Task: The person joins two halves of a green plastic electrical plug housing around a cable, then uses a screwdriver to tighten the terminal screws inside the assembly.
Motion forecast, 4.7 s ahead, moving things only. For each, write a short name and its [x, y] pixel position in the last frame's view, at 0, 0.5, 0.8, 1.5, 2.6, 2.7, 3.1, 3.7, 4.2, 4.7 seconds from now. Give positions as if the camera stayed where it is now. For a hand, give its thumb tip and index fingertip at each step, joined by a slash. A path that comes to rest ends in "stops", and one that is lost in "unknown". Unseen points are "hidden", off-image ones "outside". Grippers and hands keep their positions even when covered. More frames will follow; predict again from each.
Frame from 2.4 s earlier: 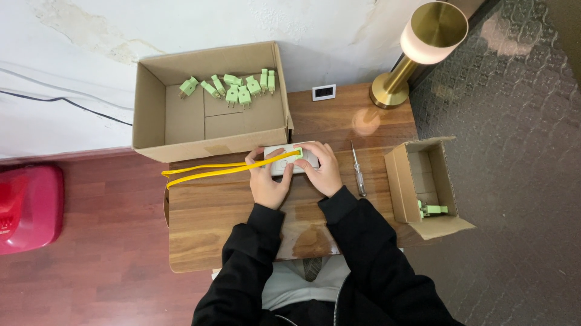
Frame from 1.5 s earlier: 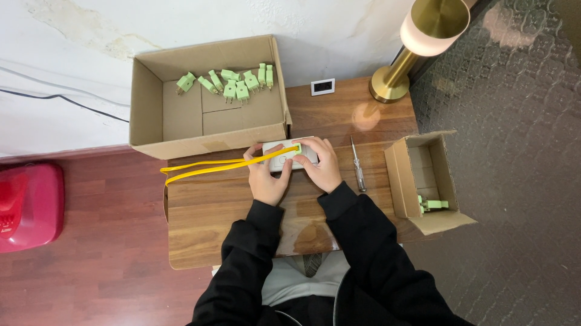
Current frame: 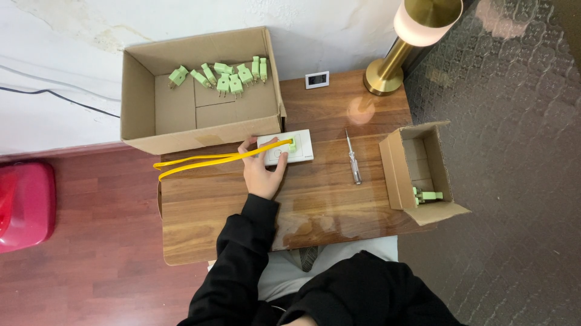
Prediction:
right hand: [264, 290]/[273, 292] [293, 287]/[297, 288] [309, 292]/[311, 293] [339, 287]/[334, 287] outside/[297, 324] [325, 321]/[299, 317] [318, 147]/[315, 139] stops

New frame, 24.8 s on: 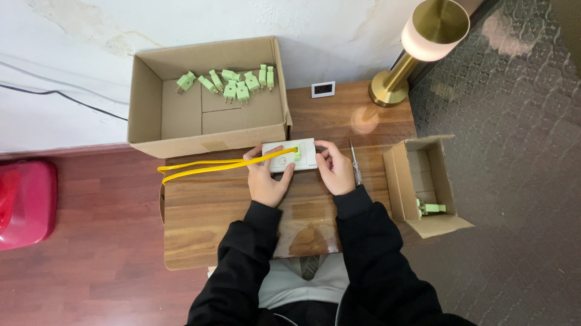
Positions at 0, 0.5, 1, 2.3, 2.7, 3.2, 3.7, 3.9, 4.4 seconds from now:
left hand: [296, 164]/[282, 146] [296, 164]/[282, 146] [296, 164]/[282, 146] [296, 163]/[283, 146] [295, 162]/[283, 146] [295, 162]/[283, 146] [294, 162]/[284, 148] [295, 162]/[284, 146] [281, 156]/[274, 143]

